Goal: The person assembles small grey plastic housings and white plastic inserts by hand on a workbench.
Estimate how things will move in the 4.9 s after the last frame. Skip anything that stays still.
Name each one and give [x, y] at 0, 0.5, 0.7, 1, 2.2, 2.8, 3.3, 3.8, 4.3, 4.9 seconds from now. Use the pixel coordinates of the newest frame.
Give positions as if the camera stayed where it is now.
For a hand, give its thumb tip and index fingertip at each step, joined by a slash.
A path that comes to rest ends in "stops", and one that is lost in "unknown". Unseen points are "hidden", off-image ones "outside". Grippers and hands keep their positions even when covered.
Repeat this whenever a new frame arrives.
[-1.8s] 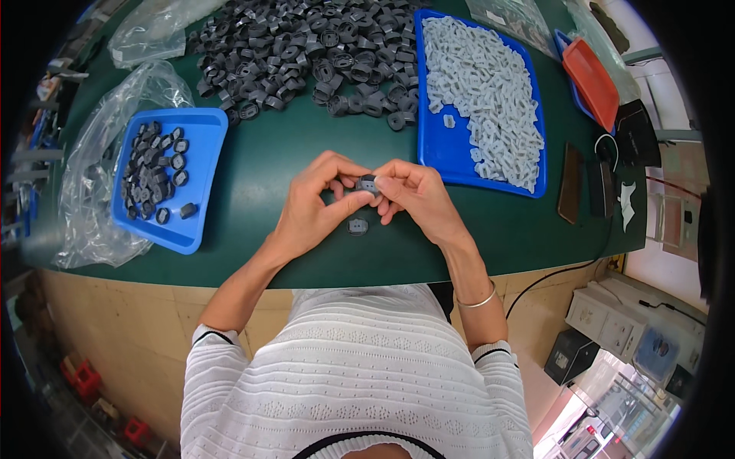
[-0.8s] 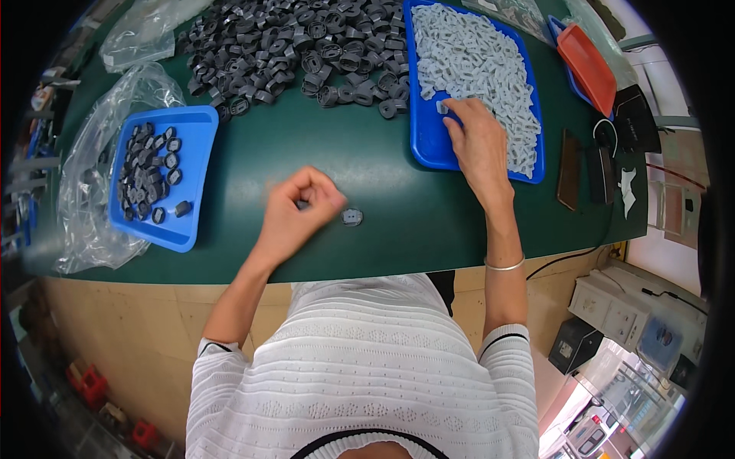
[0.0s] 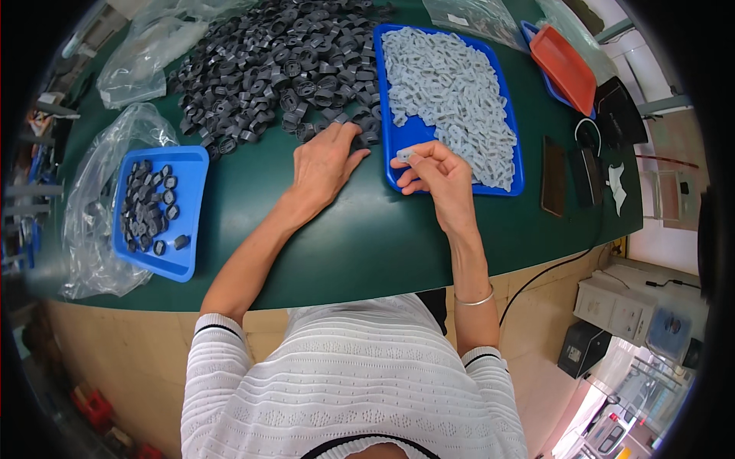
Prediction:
grey housing with white insert: [319, 216] [308, 199] [305, 207] [301, 221] [313, 223] [318, 225] [304, 200] [306, 206] stops
grey plastic housing: hidden [327, 193] [322, 205] [320, 197] [334, 201] [336, 205] [332, 199] [338, 208] stops
white plastic insert: [404, 155] [347, 181] [352, 182] [345, 190] [332, 202] [335, 205] [330, 198] [335, 208] stops
left hand: [363, 155]/[357, 132] [331, 206]/[322, 186] [319, 206]/[321, 196] [311, 199]/[326, 183] [322, 194]/[338, 191] [322, 196]/[333, 199] [321, 195]/[329, 193] [332, 203]/[334, 200] [332, 207]/[332, 204] [333, 213]/[333, 195]
right hand: [413, 157]/[406, 155] [355, 185]/[352, 181] [360, 185]/[354, 180] [356, 190]/[349, 184] [342, 206]/[344, 199] [337, 204]/[335, 192] [337, 204]/[329, 184] [339, 221]/[328, 195] [337, 221]/[334, 199] [339, 218]/[337, 195]

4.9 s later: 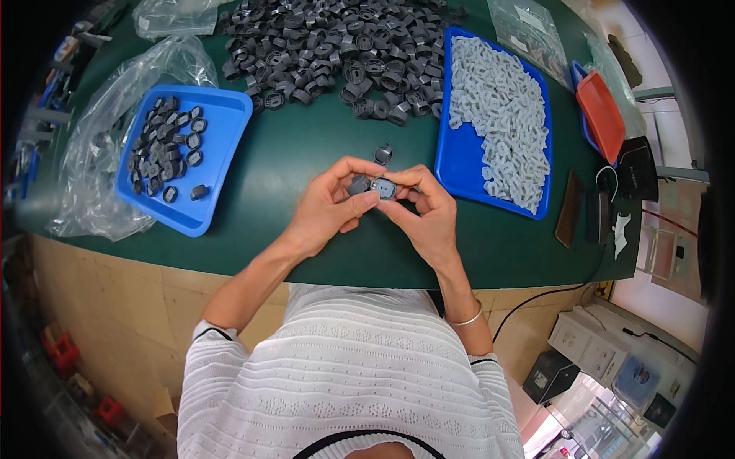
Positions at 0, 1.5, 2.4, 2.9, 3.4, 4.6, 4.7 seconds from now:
grey housing with white insert: [359, 185] hidden [339, 190] [350, 195] [344, 193] stops
grey plastic housing: [382, 188] [371, 201] [364, 185] [372, 191] [366, 191] [375, 189] [375, 193]
white plastic insert: [382, 188] hidden [364, 185] hidden hidden hidden hidden
left hand: [377, 197]/[379, 178] [370, 207]/[379, 184] [369, 202]/[369, 173] [372, 204]/[376, 176] [367, 205]/[371, 172] [365, 181]/[358, 198] [364, 185]/[359, 202]
right hand: [380, 203]/[385, 180] [374, 187]/[369, 179] [373, 186]/[369, 185] [372, 184]/[375, 184] [370, 186]/[367, 184] [372, 194]/[378, 186] [370, 197]/[376, 189]

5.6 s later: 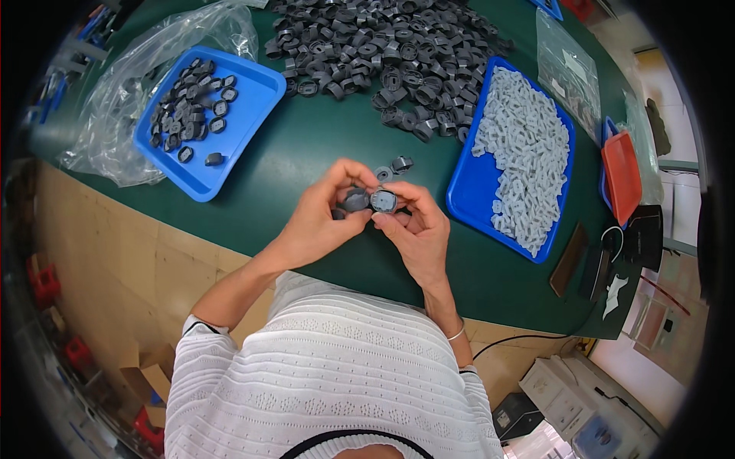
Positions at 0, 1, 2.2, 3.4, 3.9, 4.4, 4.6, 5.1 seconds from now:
grey plastic housing: [384, 201] [375, 211] [280, 155] hidden hidden hidden hidden hidden
grey plastic housing: [384, 174] [384, 174] [384, 174] [394, 194] [397, 194] [400, 192] stops
left hand: [370, 212]/[374, 180] [375, 208]/[374, 204] [285, 169]/[291, 150] [384, 194]/[400, 180] [388, 193]/[398, 180] [392, 192]/[399, 181] stops
right hand: [376, 217]/[382, 185] [367, 229]/[374, 199] [428, 205]/[428, 187] [425, 200]/[430, 192] [416, 206]/[422, 196] [418, 206]/[422, 197] [415, 206]/[423, 200] [413, 206]/[421, 204]

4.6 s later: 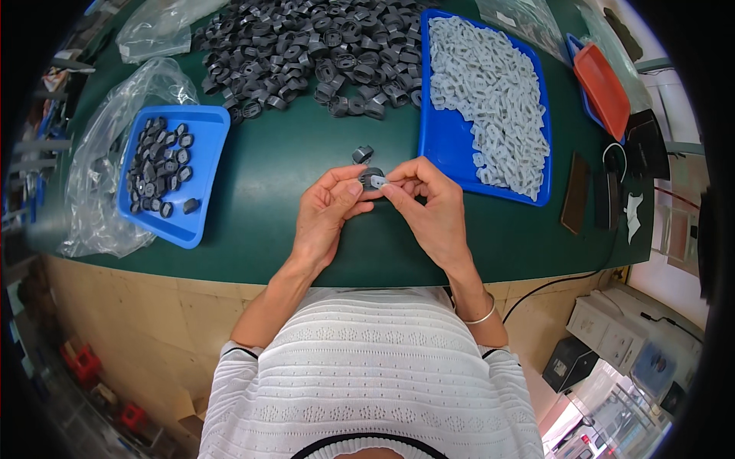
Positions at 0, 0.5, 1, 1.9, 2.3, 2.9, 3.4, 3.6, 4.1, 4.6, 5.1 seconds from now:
grey plastic housing: [371, 179] [373, 181] [373, 177] [365, 199] [364, 206] [362, 210] [368, 195] [368, 201] [364, 196] [353, 190] [325, 194]
white plastic insert: [378, 181] [374, 183] [371, 188] [365, 197] [364, 202] [362, 210] [371, 198] hidden hidden hidden hidden
left hand: [359, 183]/[365, 169] [363, 187]/[366, 171] [367, 188]/[366, 168] [366, 199]/[368, 184] [365, 206]/[368, 192] [363, 213]/[371, 194] [364, 195]/[367, 189] [356, 186]/[360, 202] [352, 184]/[365, 191] [345, 171]/[352, 179] [359, 162]/[349, 151]
right hand: [388, 189]/[394, 180] [385, 190]/[393, 185] [377, 177]/[382, 170] [375, 212]/[367, 188] [373, 218]/[368, 199] [371, 224]/[366, 205] [373, 209]/[371, 198] [374, 194]/[375, 207] [378, 193]/[379, 189] [396, 180]/[395, 165] [448, 122]/[454, 117]

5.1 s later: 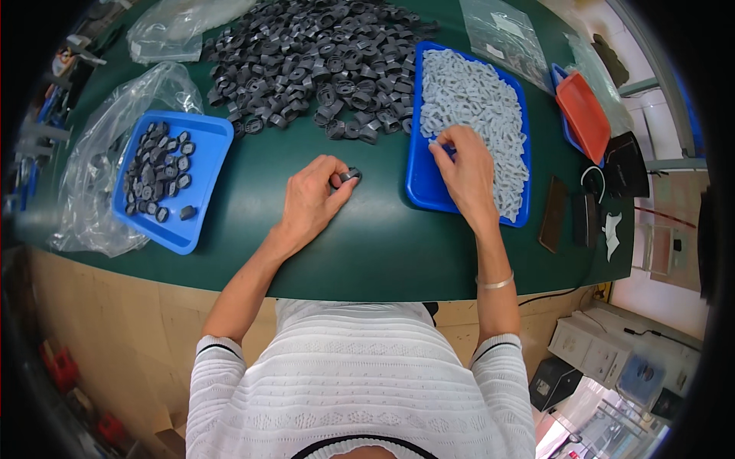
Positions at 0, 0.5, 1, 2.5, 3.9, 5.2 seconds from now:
grey plastic housing: [319, 211] [296, 214] hidden hidden hidden hidden
grey plastic housing: [349, 176] [315, 203] [336, 202] [350, 198] [352, 211] [353, 230]
white plastic insert: [434, 143] [358, 193] [360, 202] [352, 199] [353, 210] hidden
left hand: [351, 184]/[343, 172] [321, 210]/[311, 206] [327, 200]/[332, 197] [343, 204]/[346, 184] [341, 207]/[345, 195] [350, 230]/[349, 227]
right hand: [436, 149]/[442, 145] [361, 198]/[356, 187] [366, 207]/[360, 191] [363, 203]/[368, 197] [352, 228]/[347, 199] [348, 248]/[347, 224]

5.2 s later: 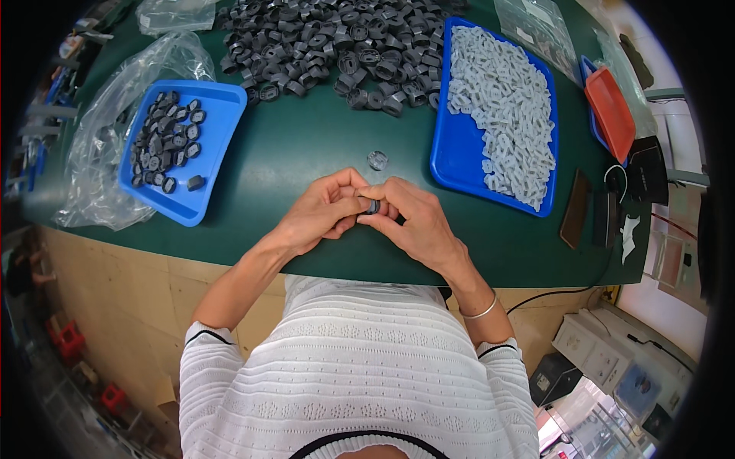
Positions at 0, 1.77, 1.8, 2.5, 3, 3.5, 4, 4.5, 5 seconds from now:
grey plastic housing: [377, 160] [376, 161] [376, 162] [382, 169] [387, 175] [393, 170] [393, 163] stops
white plastic insert: hidden [464, 111] [459, 122] [391, 170] [394, 173] [402, 166] [395, 161] [389, 162] hidden
left hand: [369, 205]/[367, 203] [374, 174]/[376, 153] [373, 174]/[375, 154] [377, 179]/[380, 158] [373, 177]/[377, 164] [377, 174]/[381, 159] stops
right hand: [366, 224]/[366, 198] [471, 121]/[469, 115] [465, 130]/[463, 126] [396, 175]/[397, 166] [401, 181]/[397, 165] [411, 174]/[408, 161] [406, 162]/[407, 161] [397, 163]/[397, 167] [395, 161]/[398, 153]

